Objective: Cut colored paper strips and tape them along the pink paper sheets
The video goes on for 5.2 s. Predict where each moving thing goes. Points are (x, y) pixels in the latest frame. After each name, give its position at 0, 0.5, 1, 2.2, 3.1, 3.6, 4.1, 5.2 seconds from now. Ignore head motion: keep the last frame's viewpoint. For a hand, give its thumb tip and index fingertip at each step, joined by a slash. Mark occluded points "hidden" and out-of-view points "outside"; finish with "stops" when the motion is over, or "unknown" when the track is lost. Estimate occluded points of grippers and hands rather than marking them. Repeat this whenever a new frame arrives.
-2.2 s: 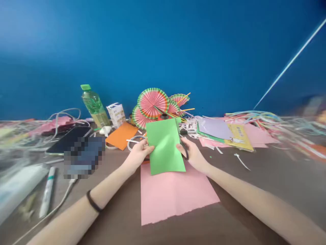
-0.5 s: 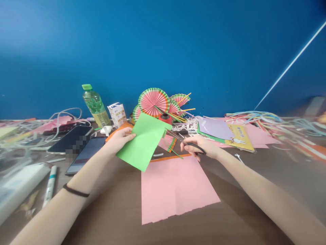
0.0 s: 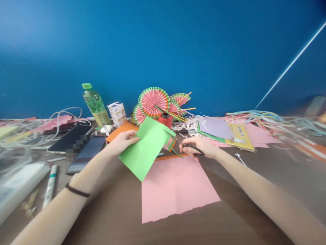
green paper sheet: (145, 146) (144, 144) (145, 147) (144, 149) (144, 149) (139, 141) (124, 139) (123, 142)
black-handled scissors: (183, 142) (182, 143) (182, 143) (181, 144) (182, 146) (186, 147) (199, 145) hidden
pink paper sheet with orange edge: (176, 186) (176, 186) (176, 186) (176, 186) (176, 186) (176, 186) (176, 186) (171, 195)
left hand: (142, 139)/(139, 140) (140, 137)/(138, 137) (142, 139)/(140, 140) (143, 140)/(140, 141) (142, 140)/(139, 141) (135, 136)/(132, 136) (118, 138)/(117, 132) (159, 174)/(163, 160)
right hand: (181, 150)/(182, 153) (181, 150)/(182, 153) (181, 150)/(182, 154) (181, 152)/(182, 155) (181, 154)/(183, 155) (182, 154)/(185, 155) (201, 153)/(198, 146) (181, 152)/(181, 153)

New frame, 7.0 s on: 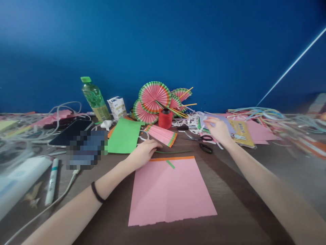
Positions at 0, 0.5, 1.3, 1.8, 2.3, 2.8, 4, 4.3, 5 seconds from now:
long green paper strip: (171, 152) (162, 153) (160, 154) (161, 152) stops
short green paper strip: (171, 164) (172, 165) (178, 166) (187, 146) (191, 146) (189, 147) (186, 149) stops
left hand: (155, 149)/(161, 149) (154, 151)/(154, 155) (141, 152)/(141, 154) (146, 152)/(145, 154) stops
right hand: (207, 122)/(202, 123) (170, 165)/(177, 162) (177, 165)/(176, 164) (185, 144)/(187, 141) (190, 146)/(186, 144) (189, 148)/(185, 147) (184, 150)/(183, 145) (184, 149)/(183, 145) (184, 149)/(184, 149)

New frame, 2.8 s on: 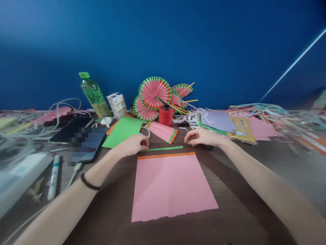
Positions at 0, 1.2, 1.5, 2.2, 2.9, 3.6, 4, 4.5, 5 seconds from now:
left hand: (148, 149)/(146, 150) (147, 149)/(145, 150) (147, 149)/(146, 150) (148, 148)/(146, 150) (147, 148)/(145, 150) (148, 146)/(146, 148) (148, 146)/(146, 148) (133, 131)/(132, 132) (140, 133)/(139, 135)

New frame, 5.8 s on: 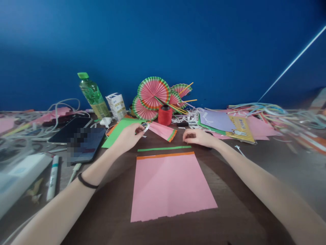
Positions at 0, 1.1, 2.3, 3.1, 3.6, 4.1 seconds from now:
thin white tape roll: (143, 130) (161, 138) (158, 138) (158, 137) (144, 137) (142, 137)
small piece of white tape: hidden hidden hidden hidden (175, 129) (180, 139)
left hand: (144, 133)/(144, 132) (167, 145)/(170, 133) (161, 143)/(167, 142) (162, 141)/(166, 138) (145, 139)/(149, 140) (140, 145)/(143, 145)
right hand: (185, 141)/(185, 142) (174, 143)/(162, 131) (172, 142)/(173, 143) (172, 144)/(174, 146) (178, 131)/(179, 133) (183, 138)/(184, 139)

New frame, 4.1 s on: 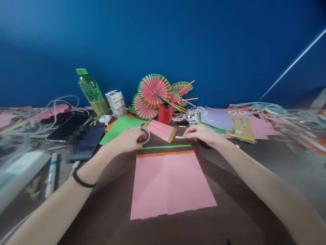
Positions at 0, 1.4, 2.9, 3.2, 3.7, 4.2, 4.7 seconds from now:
small piece of white tape: (180, 137) (186, 141) (189, 144) stops
left hand: (140, 143)/(143, 143) (180, 140)/(178, 143) (180, 142)/(180, 144) stops
right hand: (184, 137)/(184, 138) (187, 140)/(187, 142) (189, 139)/(193, 140) (190, 139)/(193, 141) (190, 140)/(193, 141) (187, 143)/(192, 142) (185, 144)/(192, 142)

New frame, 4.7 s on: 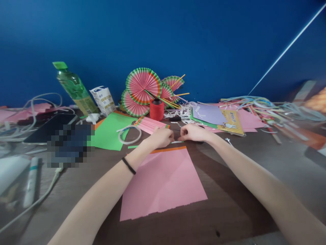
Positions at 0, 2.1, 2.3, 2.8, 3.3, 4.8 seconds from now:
thin white tape roll: (130, 135) hidden (130, 136) (141, 123) (149, 120) (151, 120)
right hand: (177, 141)/(184, 139) (177, 142)/(183, 140) (176, 135)/(179, 138) (154, 124)/(147, 116) (154, 123)/(147, 113) (159, 124)/(161, 124)

